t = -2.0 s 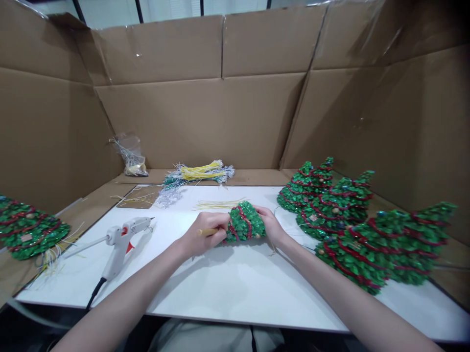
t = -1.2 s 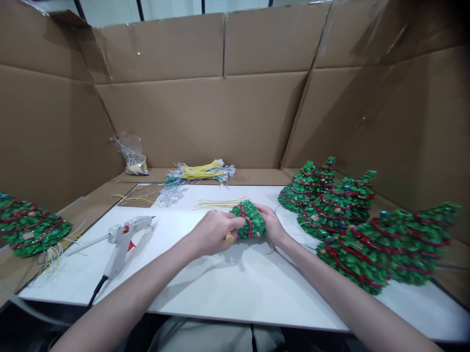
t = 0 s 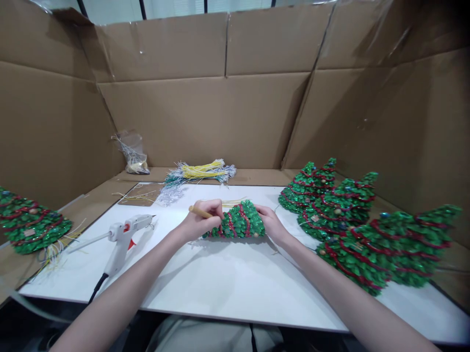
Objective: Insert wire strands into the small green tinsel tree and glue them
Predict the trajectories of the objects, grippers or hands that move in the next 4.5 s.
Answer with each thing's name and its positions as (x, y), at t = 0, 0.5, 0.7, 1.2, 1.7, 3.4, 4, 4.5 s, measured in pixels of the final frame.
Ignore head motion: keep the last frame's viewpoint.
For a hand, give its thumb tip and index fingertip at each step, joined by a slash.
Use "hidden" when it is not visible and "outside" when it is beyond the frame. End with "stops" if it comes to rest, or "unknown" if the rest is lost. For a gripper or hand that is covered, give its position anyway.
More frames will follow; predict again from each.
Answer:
white hot glue gun: (126, 235) (126, 235) (126, 235) (126, 235) (126, 235) (129, 231) (189, 227) (191, 224)
left hand: (218, 221)/(219, 222) (215, 212)/(217, 211) (213, 208)/(215, 208) (201, 208)/(206, 207) (200, 214)/(201, 216) (141, 240)/(131, 249) (194, 245)/(194, 247) (196, 242)/(193, 246)
right hand: (248, 211)/(240, 211) (249, 209)/(245, 214) (249, 207)/(245, 213) (250, 206)/(247, 213) (250, 206)/(251, 215) stops

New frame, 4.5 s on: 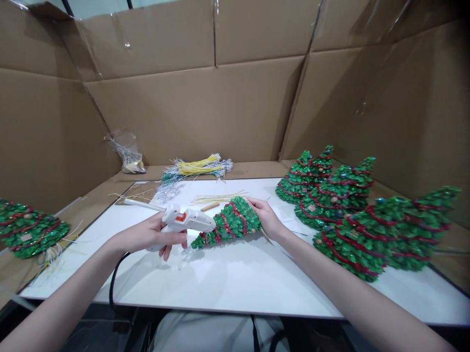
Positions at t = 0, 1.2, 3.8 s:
white hot glue gun: (181, 221) (183, 220) (120, 234)
right hand: (242, 201)/(243, 210) (241, 202)/(241, 212) (239, 211)/(238, 214)

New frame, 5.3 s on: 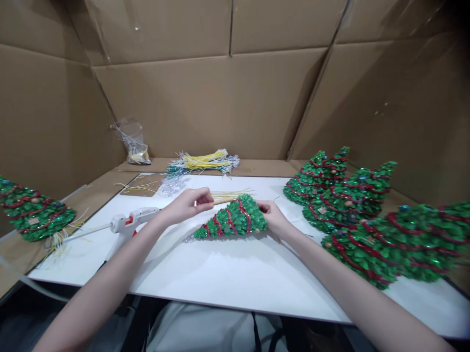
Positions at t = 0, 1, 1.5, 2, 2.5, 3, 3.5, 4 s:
wooden-handled awl: (214, 203) (213, 196) (205, 187) (199, 206) (201, 207) (211, 207) (225, 207) (219, 207)
left hand: (213, 206)/(212, 206) (209, 196)/(213, 201) (209, 195)/(208, 189) (221, 213)/(218, 206) (222, 214)/(218, 208) (232, 214)/(230, 213) (243, 214)/(241, 217) (240, 214)/(238, 215)

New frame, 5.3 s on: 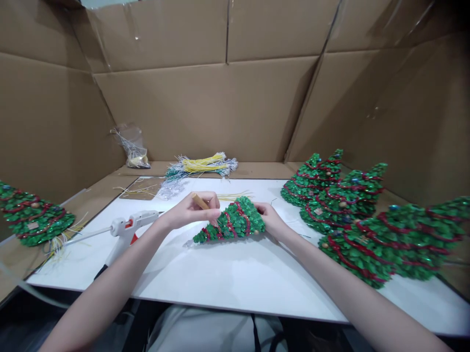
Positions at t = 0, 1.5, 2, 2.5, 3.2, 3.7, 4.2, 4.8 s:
wooden-handled awl: (204, 205) (212, 209) (209, 207) (209, 211) (217, 219) (218, 215) (210, 208) (217, 218)
left hand: (222, 215)/(212, 218) (232, 209)/(224, 226) (229, 204)/(223, 221) (230, 209)/(219, 229) (237, 217)/(225, 236) (238, 213)/(225, 234) (230, 205)/(220, 227) (237, 217)/(224, 237)

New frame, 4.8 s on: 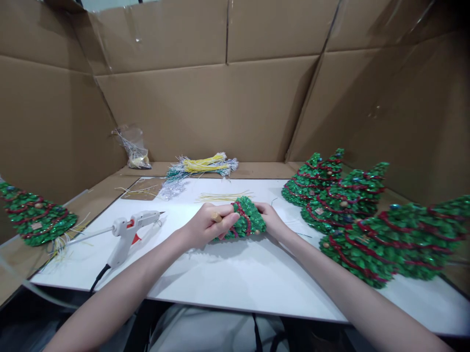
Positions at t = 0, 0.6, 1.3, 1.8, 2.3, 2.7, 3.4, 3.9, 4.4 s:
wooden-handled awl: (217, 218) (224, 212) (212, 214) (207, 208) (208, 210) (212, 212) (217, 208) (217, 207) (210, 206)
left hand: (237, 216)/(225, 236) (242, 212)/(227, 232) (232, 212)/(220, 233) (228, 206)/(217, 225) (229, 210)/(217, 230) (233, 211)/(219, 233) (238, 207)/(223, 229) (237, 206)/(221, 230) (231, 206)/(218, 227)

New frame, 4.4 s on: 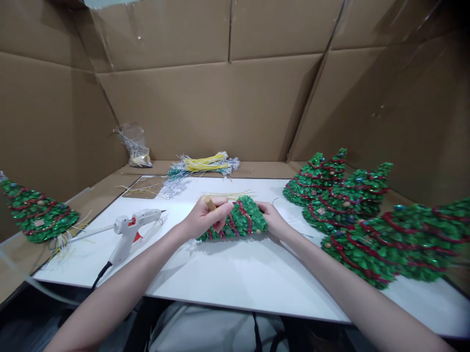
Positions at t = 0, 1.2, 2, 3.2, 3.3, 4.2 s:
wooden-handled awl: (211, 205) (217, 206) (210, 206) (216, 205) (217, 204) (202, 192)
left hand: (233, 205)/(219, 226) (238, 206)/(223, 228) (232, 205)/(218, 225) (237, 205)/(220, 224) (238, 204)/(221, 223) (216, 189)/(212, 186)

